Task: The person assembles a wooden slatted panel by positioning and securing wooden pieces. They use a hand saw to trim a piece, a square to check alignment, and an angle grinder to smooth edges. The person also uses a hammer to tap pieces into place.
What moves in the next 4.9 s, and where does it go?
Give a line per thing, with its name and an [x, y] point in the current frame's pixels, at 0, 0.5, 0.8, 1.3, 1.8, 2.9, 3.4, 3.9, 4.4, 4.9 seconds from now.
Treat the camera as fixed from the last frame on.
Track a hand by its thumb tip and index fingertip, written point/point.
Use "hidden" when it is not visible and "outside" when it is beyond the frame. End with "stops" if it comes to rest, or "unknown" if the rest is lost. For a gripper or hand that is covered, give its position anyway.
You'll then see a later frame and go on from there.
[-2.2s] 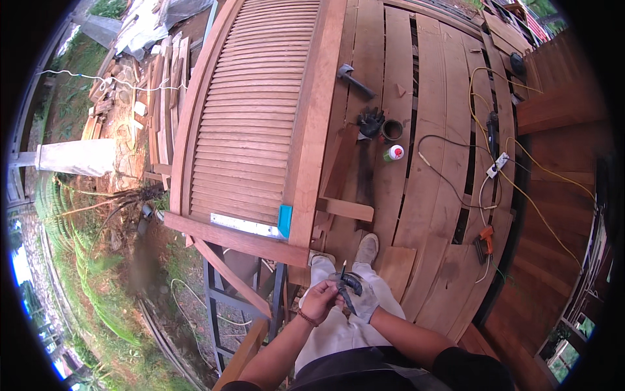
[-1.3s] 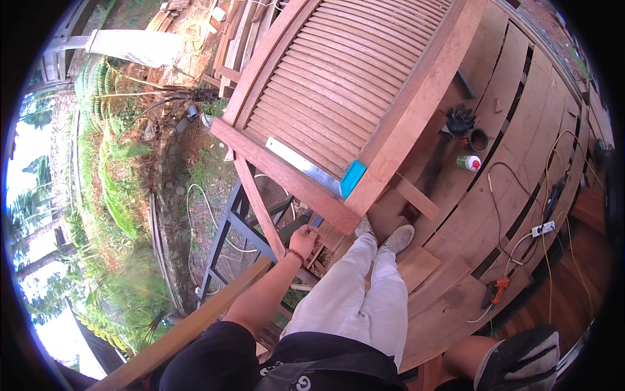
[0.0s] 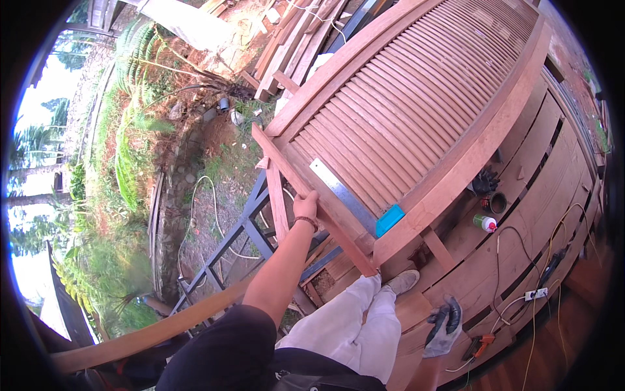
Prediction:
long reddish wooden plank: [311, 198] [335, 208] [407, 205] [437, 160] [436, 160] [445, 161] [464, 161] [475, 161] [477, 153] [444, 156]
mitered wooden strip: [453, 200] [453, 200] [453, 200] [453, 200] [453, 200] [453, 200] [453, 200] [453, 200] [487, 208] [520, 227]
left hand: [316, 194]/[309, 192] [329, 225]/[348, 203] [407, 209]/[396, 191] [417, 172]/[426, 144] [422, 198]/[430, 164] [454, 189]/[456, 158] [446, 186]/[445, 155] [452, 192]/[444, 157] [452, 193]/[446, 160] [445, 185]/[446, 157]
right hand: [446, 309]/[450, 296] [371, 303]/[376, 287] [360, 292]/[361, 288] [399, 325]/[401, 324] [361, 353]/[358, 353] [371, 345]/[368, 344] [449, 296]/[451, 297] [442, 201]/[436, 190] [458, 216]/[455, 210] [482, 285]/[497, 281]

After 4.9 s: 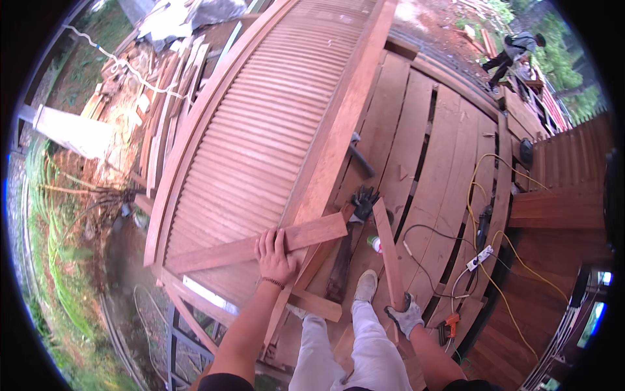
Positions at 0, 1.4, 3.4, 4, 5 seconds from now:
long reddish wooden plank: [259, 247] [228, 216] stops
mitered wooden strip: [389, 254] [289, 250] stops
left hand: [291, 254]/[279, 230] outside outside outside outside
right hand: [386, 311]/[406, 294] [374, 351]/[378, 339] outside outside outside

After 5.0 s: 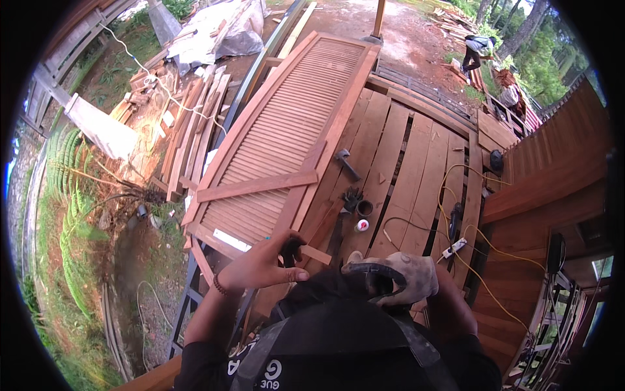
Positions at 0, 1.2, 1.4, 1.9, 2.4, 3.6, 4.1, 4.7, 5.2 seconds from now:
left hand: [307, 278]/[306, 242] [287, 278]/[293, 287] [274, 281]/[266, 289] [349, 240]/[333, 245] [378, 280]/[378, 284] [369, 272]/[368, 271] [414, 293]/[416, 286] [443, 284]/[448, 283] [441, 288]/[445, 282]
right hand: [376, 305]/[365, 282] [394, 298]/[395, 303] [385, 347]/[383, 350] [383, 325]/[382, 325] [439, 289]/[432, 290] [400, 306]/[398, 309] [399, 308]/[397, 315] [446, 230]/[454, 229] [448, 251]/[451, 250]

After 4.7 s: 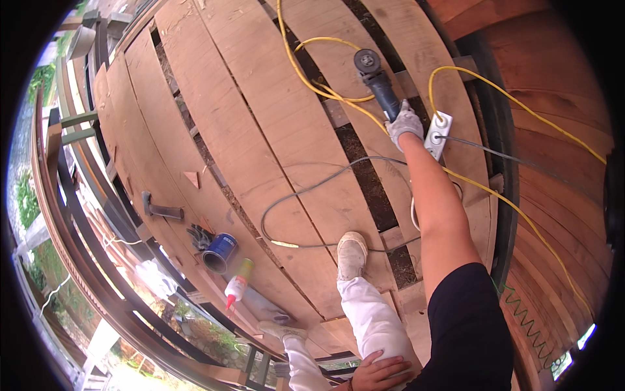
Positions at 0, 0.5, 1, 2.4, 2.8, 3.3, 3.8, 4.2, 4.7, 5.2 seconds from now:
long reddish wooden plank: [154, 362] [154, 362] [154, 362] [154, 362] [155, 364] [171, 362] stops
angle grinder: [381, 88] [396, 218] outside outside [190, 389] [191, 389] [168, 379] [166, 373] stops
left hand: [393, 389]/[409, 374] [400, 374]/[411, 358] outside/[309, 376] outside/[254, 383] [155, 352]/[152, 348] [164, 350]/[164, 345] [159, 351]/[166, 349] stops
right hand: [388, 122]/[406, 102] [410, 253]/[418, 228] outside [214, 366]/[226, 360] [193, 364]/[193, 349] [204, 371]/[200, 361] [181, 367]/[176, 358] [179, 361]/[173, 351] stops

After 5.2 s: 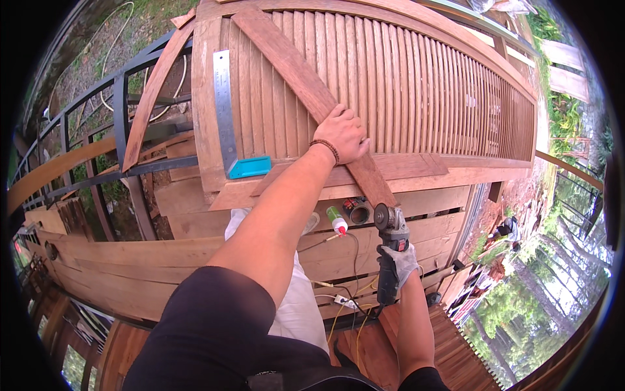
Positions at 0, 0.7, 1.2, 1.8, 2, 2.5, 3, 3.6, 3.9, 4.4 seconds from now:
angle grinder: [393, 251] [394, 249] [394, 245] [394, 246] [395, 241] [397, 243] [397, 244] [399, 237] [400, 236] [401, 231]
right hand: [380, 247]/[387, 242] [382, 245]/[389, 240] [382, 241]/[388, 237] [383, 240]/[388, 236] [385, 235]/[390, 232] [385, 236]/[391, 233] [385, 237]/[391, 234] [387, 231]/[393, 228] [387, 231]/[394, 227] [390, 225]/[394, 220]

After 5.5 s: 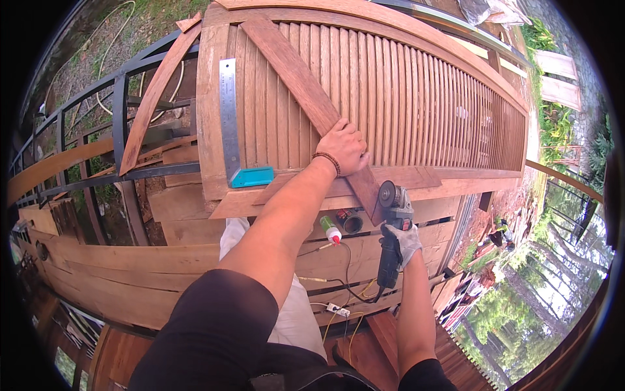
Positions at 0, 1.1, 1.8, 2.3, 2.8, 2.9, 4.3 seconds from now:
long reddish wooden plank: [326, 118] [320, 115] [306, 114] [315, 143] [317, 184] [317, 184] [324, 197]
angle grinder: [394, 233] [368, 305] [329, 327] [332, 314] [349, 278] [349, 278] [377, 254]
left hand: [367, 156]/[357, 148] [362, 152]/[353, 143] [322, 99]/[269, 92] [324, 162]/[310, 120] [316, 204]/[325, 175] [317, 204]/[327, 174] [351, 209]/[355, 179]
right hand: [385, 227]/[389, 222] [361, 298]/[365, 295] [327, 320]/[331, 317] [331, 306]/[336, 302] [343, 274]/[348, 270] [344, 272]/[349, 268] [373, 244]/[377, 241]

